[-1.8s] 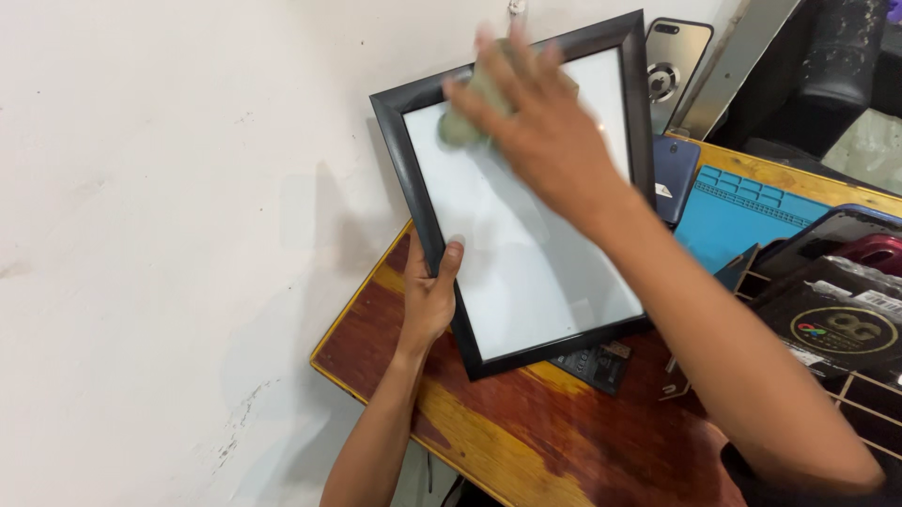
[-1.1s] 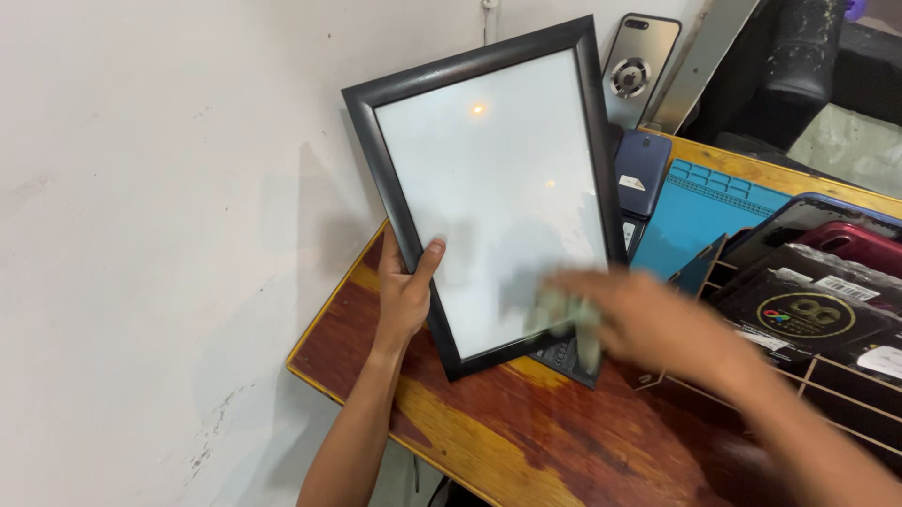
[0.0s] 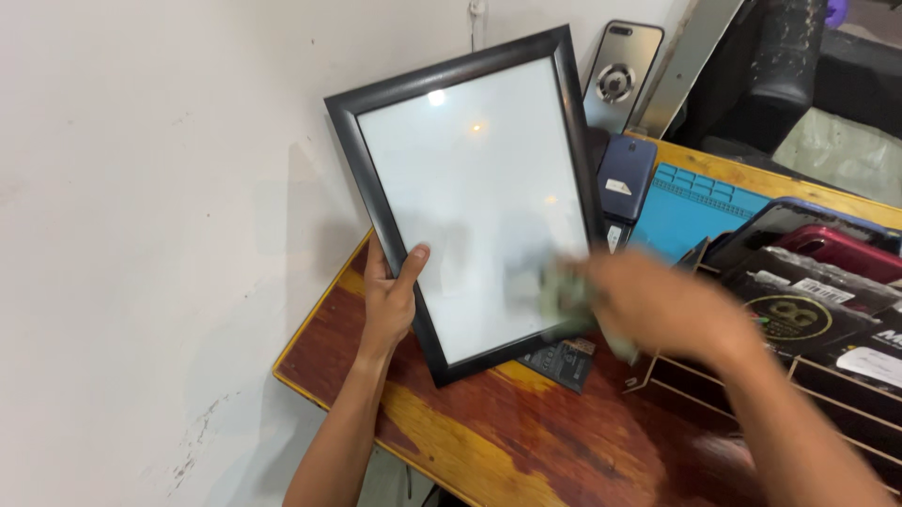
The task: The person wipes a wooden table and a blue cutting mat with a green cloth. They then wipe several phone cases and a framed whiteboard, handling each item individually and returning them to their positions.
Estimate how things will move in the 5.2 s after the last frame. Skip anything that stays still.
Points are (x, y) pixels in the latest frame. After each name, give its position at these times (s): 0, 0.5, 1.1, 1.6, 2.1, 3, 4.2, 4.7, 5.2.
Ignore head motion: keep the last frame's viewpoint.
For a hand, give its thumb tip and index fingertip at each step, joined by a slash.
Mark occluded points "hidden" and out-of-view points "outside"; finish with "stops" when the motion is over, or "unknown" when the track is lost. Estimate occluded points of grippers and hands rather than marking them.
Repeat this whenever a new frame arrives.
black-framed whiteboard: (472, 208) (476, 209) (473, 202) (457, 108) (457, 113) (423, 130) (361, 110) (383, 99) (525, 212)
green cloth: (571, 299) (570, 61) (567, 322) (613, 221) (474, 327) (654, 221) (513, 301) (531, 288) (735, 174)
left hand: (424, 246)/(412, 216) (422, 254)/(412, 223) (417, 236)/(412, 217) (397, 157)/(388, 136) (409, 173)/(395, 155) (359, 195)/(338, 163) (378, 210)/(294, 201) (373, 196)/(284, 156) (497, 218)/(502, 165)
right hand: (577, 296)/(560, 267) (583, 96)/(599, 40) (592, 323)/(597, 320) (613, 234)/(639, 202) (483, 339)/(479, 306) (657, 210)/(649, 207) (515, 285)/(511, 283) (532, 286)/(522, 272) (712, 184)/(778, 132)

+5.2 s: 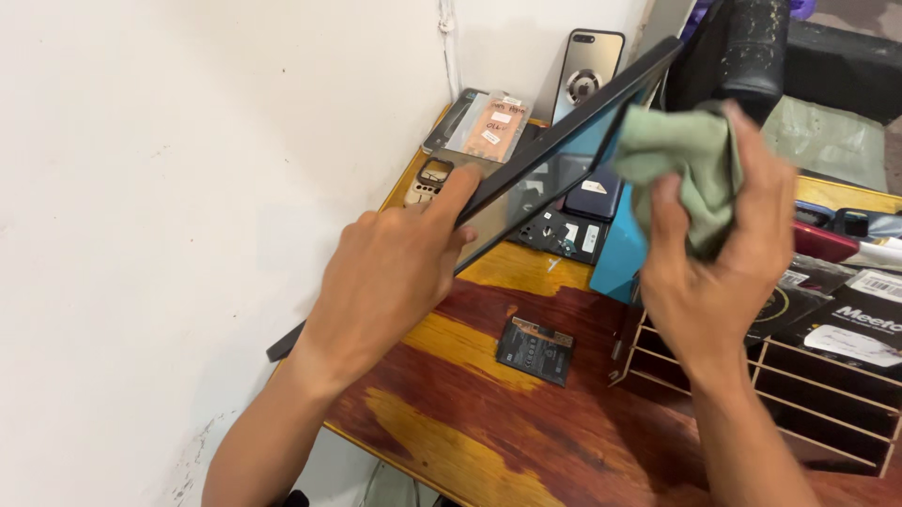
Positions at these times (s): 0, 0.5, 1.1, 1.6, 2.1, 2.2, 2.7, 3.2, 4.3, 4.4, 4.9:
black-framed whiteboard: (493, 218) (472, 251) (497, 246) (499, 249) (503, 237) (506, 234) (500, 234) (401, 132) (276, 111) (287, 106) (316, 81)
green cloth: (684, 169) (627, 107) (660, 105) (666, 105) (510, 188) (455, 210) (361, 338) (473, 269) (420, 236) (405, 225) (376, 265)
left hand: (468, 226)/(468, 175) (474, 242)/(461, 196) (501, 248)/(497, 196) (406, 292)/(348, 212) (409, 282)/(399, 267) (407, 283)/(397, 268) (374, 333)/(360, 284) (332, 280)/(316, 259) (279, 168)/(269, 167) (284, 173)/(279, 174) (299, 170)/(288, 182)
right hand: (664, 180)/(717, 127) (624, 109)/(640, 80) (648, 98)/(675, 89) (665, 98)/(683, 93) (510, 184)/(522, 163) (449, 212)/(465, 182) (378, 335)/(358, 307) (469, 211)/(487, 208) (419, 214)/(426, 190) (395, 204)/(402, 174) (347, 286)/(338, 278)

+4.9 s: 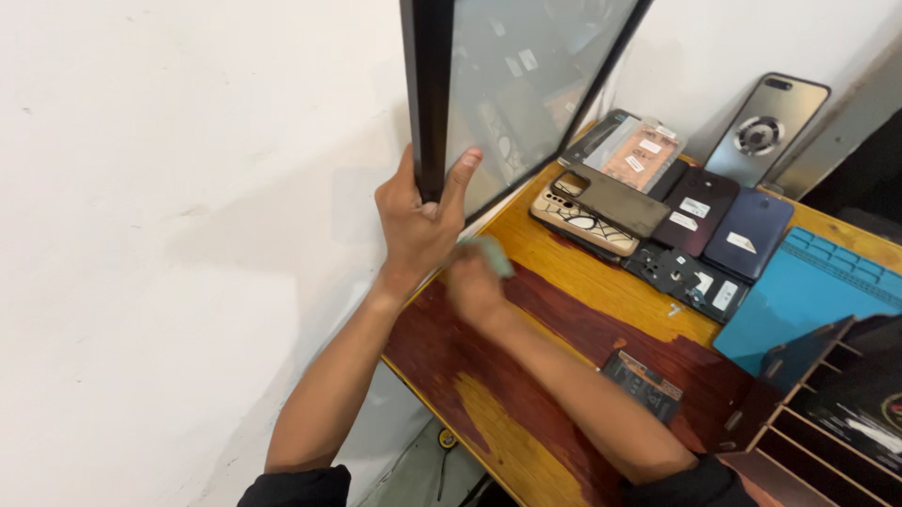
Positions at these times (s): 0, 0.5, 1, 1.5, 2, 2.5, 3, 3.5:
black-framed whiteboard: (514, 77) (488, 100) (432, 136) (428, 171) (419, 175) (436, 153) (433, 156) (381, 191)
green cloth: (482, 258) (406, 381) (450, 301) (544, 378) (599, 340) (587, 348) (596, 352) (593, 357)
left hand: (472, 155)/(456, 164) (446, 172)/(430, 179) (408, 195)/(401, 197) (402, 235)/(383, 215) (397, 245)/(383, 227) (424, 235)/(405, 219) (425, 235)/(404, 216) (385, 287)/(354, 266)
right hand: (450, 270)/(444, 261) (404, 361)/(390, 350) (453, 339)/(436, 324) (527, 348)/(523, 355) (584, 299)/(590, 303) (568, 315)/(576, 321) (577, 321)/(592, 325) (578, 326)/(598, 326)

